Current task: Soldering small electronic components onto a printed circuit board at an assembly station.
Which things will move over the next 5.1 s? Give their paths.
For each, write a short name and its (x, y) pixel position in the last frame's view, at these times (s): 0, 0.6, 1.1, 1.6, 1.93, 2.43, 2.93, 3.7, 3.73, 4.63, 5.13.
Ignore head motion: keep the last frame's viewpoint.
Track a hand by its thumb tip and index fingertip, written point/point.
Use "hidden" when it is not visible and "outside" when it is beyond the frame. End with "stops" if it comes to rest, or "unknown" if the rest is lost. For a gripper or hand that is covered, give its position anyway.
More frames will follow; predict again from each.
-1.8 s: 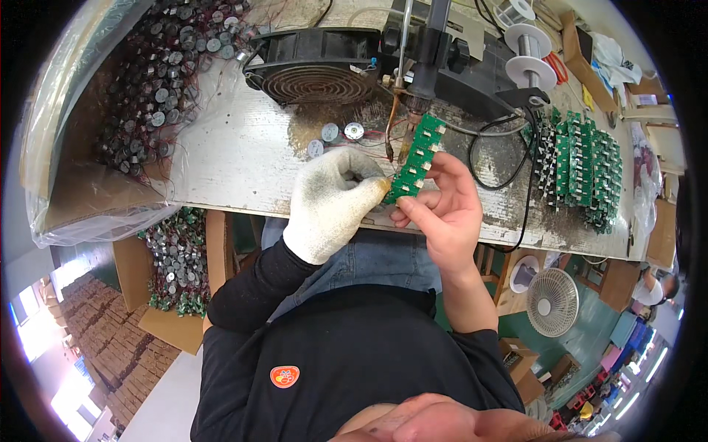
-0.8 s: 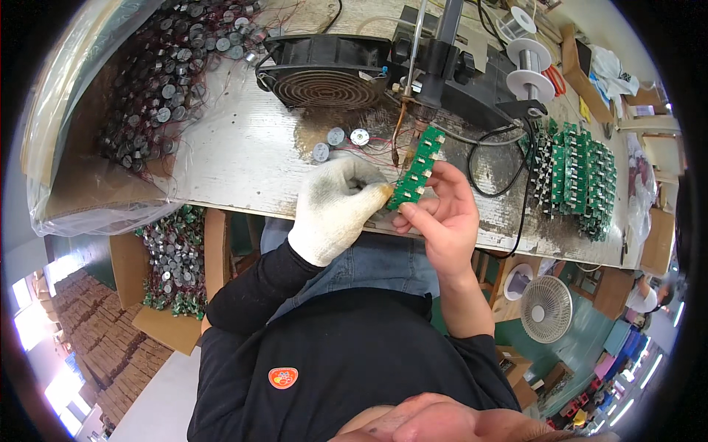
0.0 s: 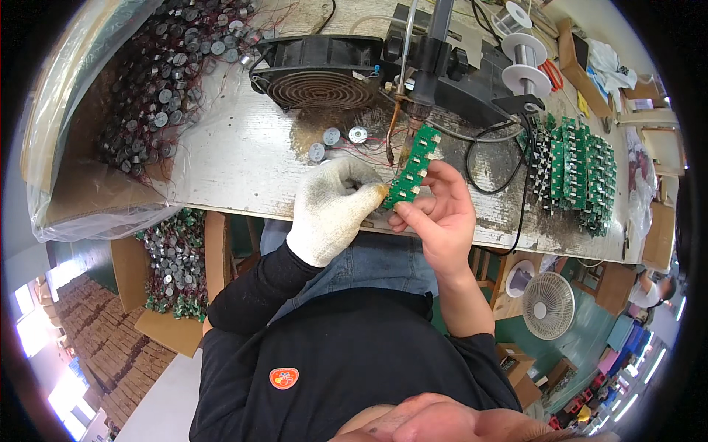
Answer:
short green circuit board strip: (413, 168) (427, 159) (423, 153) (423, 153) (424, 155) (422, 158) (416, 159) (423, 149) stops
round gray wired component: hidden hidden hidden hidden hidden hidden (306, 165) (381, 208) stops
left hand: (381, 188)/(377, 187) (327, 173)/(318, 143) (199, 95)/(200, 79) (258, 62)/(244, 63) (227, 109)/(219, 107) (226, 128)/(230, 118) (355, 186)/(354, 183) (379, 187)/(379, 190) (378, 186)/(378, 189) (379, 181)/(380, 187) (376, 179)/(376, 183)
right hand: (405, 208)/(425, 163) (418, 191)/(432, 165) (414, 182)/(424, 171) (415, 183)/(426, 172) (417, 186)/(426, 177) (413, 189)/(425, 179) (406, 196)/(417, 180) (412, 192)/(417, 170) stops

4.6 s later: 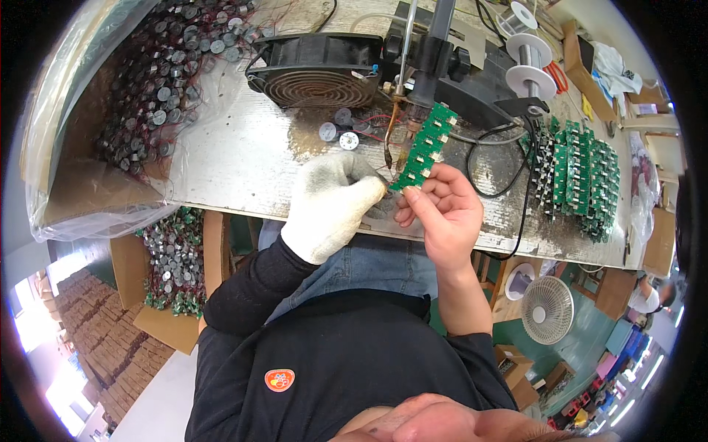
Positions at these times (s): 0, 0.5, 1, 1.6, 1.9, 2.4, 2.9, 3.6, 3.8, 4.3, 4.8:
short green circuit board strip: (425, 149) (423, 152) (426, 151) (422, 157) (449, 209) (511, 215) (503, 186) (494, 161) (494, 163) (492, 147) (508, 173)
round gray wired component: (327, 131) (327, 131) (327, 131) (327, 131) (359, 165) hidden hidden hidden hidden hidden hidden
round silver wired component: (348, 141) (348, 141) (348, 141) (348, 141) (380, 163) hidden hidden hidden hidden hidden hidden
round gray wired component: (377, 210) (376, 209) (376, 209) (377, 212) (357, 213) hidden hidden hidden hidden hidden hidden
left hand: (378, 184)/(379, 189) (375, 181)/(375, 185) (376, 178)/(373, 186) (378, 186)/(374, 187) (388, 242)/(396, 229) (514, 232)/(513, 216) (522, 210)/(518, 185) (504, 178)/(509, 168) (503, 181)/(499, 160) (491, 161)/(491, 147) (493, 178)/(506, 158)
right hand: (412, 193)/(419, 170) (411, 195)/(418, 173) (413, 196)/(419, 173) (412, 200)/(418, 179) (442, 244)/(449, 229) (544, 219)/(545, 198) (537, 186)/(534, 189) (515, 159)/(503, 157) (512, 160)/(502, 164) (504, 149)/(495, 152) (488, 178)/(509, 169)

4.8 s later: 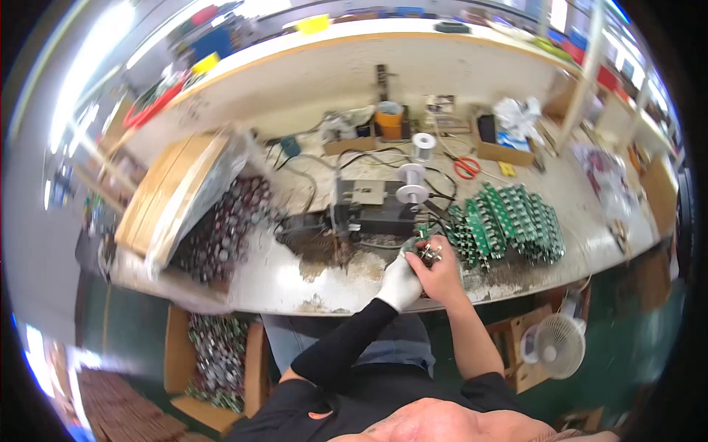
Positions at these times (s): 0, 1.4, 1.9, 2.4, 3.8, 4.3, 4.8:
short green circuit board strip: (427, 251) (193, 372) hidden hidden hidden hidden hidden
long green circuit board strip: hidden hidden hidden (450, 272) (371, 306) (364, 305) (362, 303)
left hand: (421, 259)/(425, 244) (197, 368)/(199, 369) (218, 362)/(197, 361) (239, 268)/(235, 257) (338, 289)/(338, 290) (343, 283)/(343, 287) (342, 280)/(341, 283)
right hand: (409, 259)/(424, 248) (509, 203)/(516, 201) (525, 231)/(534, 222) (452, 268)/(467, 248) (369, 304)/(376, 277) (362, 304)/(368, 278) (360, 303)/(367, 275)

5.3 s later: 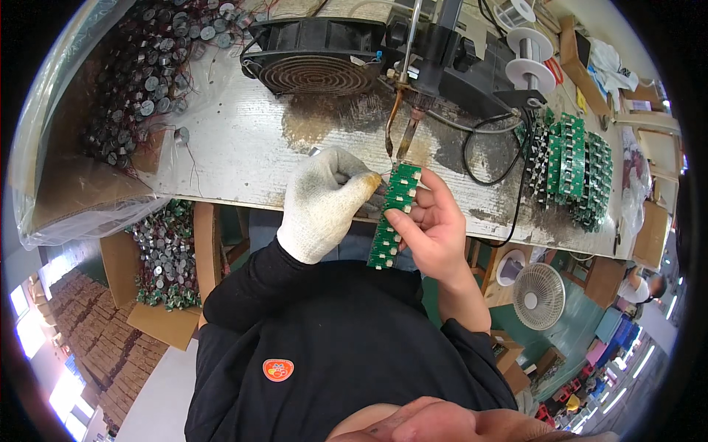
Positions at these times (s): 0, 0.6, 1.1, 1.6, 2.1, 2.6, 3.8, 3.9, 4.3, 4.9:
long green circuit board strip: (395, 215) (397, 213) (398, 211) (417, 192) (411, 193) (402, 199) (399, 194) (399, 194) (396, 198) (394, 201)
round gray wired component: (181, 136) (181, 136) (181, 136) (181, 136) (253, 165) (342, 204) hidden hidden hidden hidden
left hand: (372, 176)/(366, 177) (378, 175)/(372, 176) (377, 171)/(370, 172) (184, 195)/(169, 165) (244, 166)/(242, 152) (346, 179)/(349, 171) (374, 173)/(376, 173) (374, 173)/(376, 173) (374, 175)/(377, 175) (378, 168)/(381, 173)

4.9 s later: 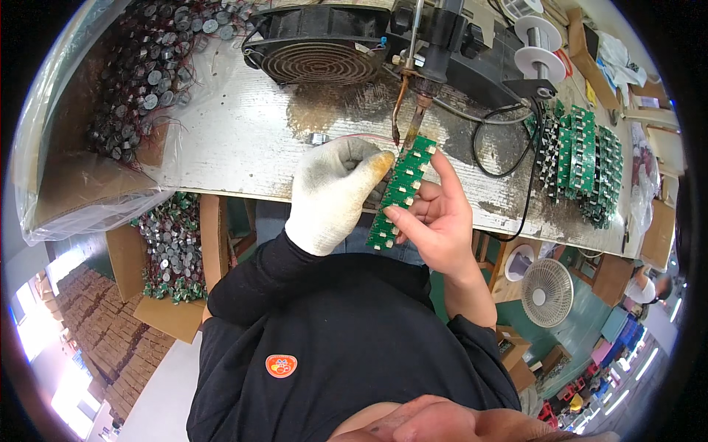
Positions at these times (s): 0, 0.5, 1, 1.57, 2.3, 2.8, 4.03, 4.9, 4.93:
long green circuit board strip: (402, 192) (402, 193) (413, 180) (437, 153) (437, 155) (436, 156) (409, 171) stops
left hand: (384, 159)/(388, 164) (383, 161)/(387, 166) (376, 162)/(366, 144) (177, 129)/(175, 113) (169, 144)/(163, 117) (188, 130)/(186, 118) (379, 168)/(381, 169) stops
right hand: (395, 214)/(426, 148) (395, 214)/(427, 150) (404, 203)/(441, 140) (430, 169)/(458, 127) (431, 171)/(458, 129) (431, 174)/(457, 131) (402, 204)/(428, 143) stops

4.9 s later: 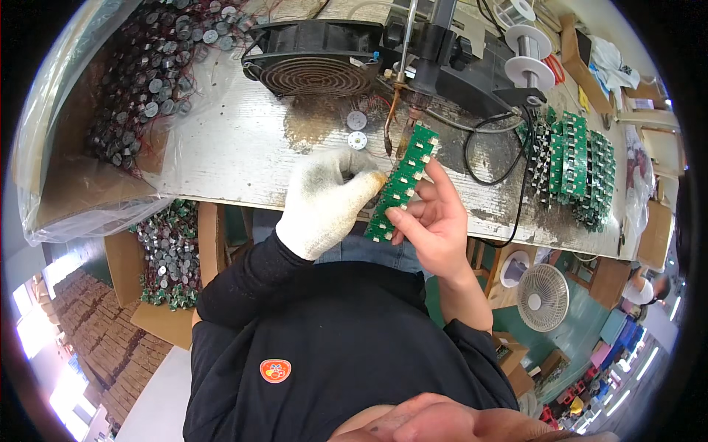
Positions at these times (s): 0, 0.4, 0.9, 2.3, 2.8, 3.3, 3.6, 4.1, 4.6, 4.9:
long green circuit board strip: (403, 182) (399, 185) (401, 187) (404, 187) (403, 188) (427, 166) stops
left hand: (377, 178)/(375, 175) (377, 180)/(379, 181) (376, 169)/(378, 175) (382, 174)/(380, 171) (382, 174)/(376, 173) (342, 166)/(327, 119) (196, 115)/(182, 105) (201, 123)/(188, 126) (209, 131)/(206, 128) (216, 131)/(214, 115)
right hand: (394, 215)/(422, 156) (395, 218)/(421, 157) (393, 219)/(423, 158) (395, 217)/(422, 157) (396, 217)/(422, 159) (418, 187)/(445, 144) (411, 191)/(442, 138) stops

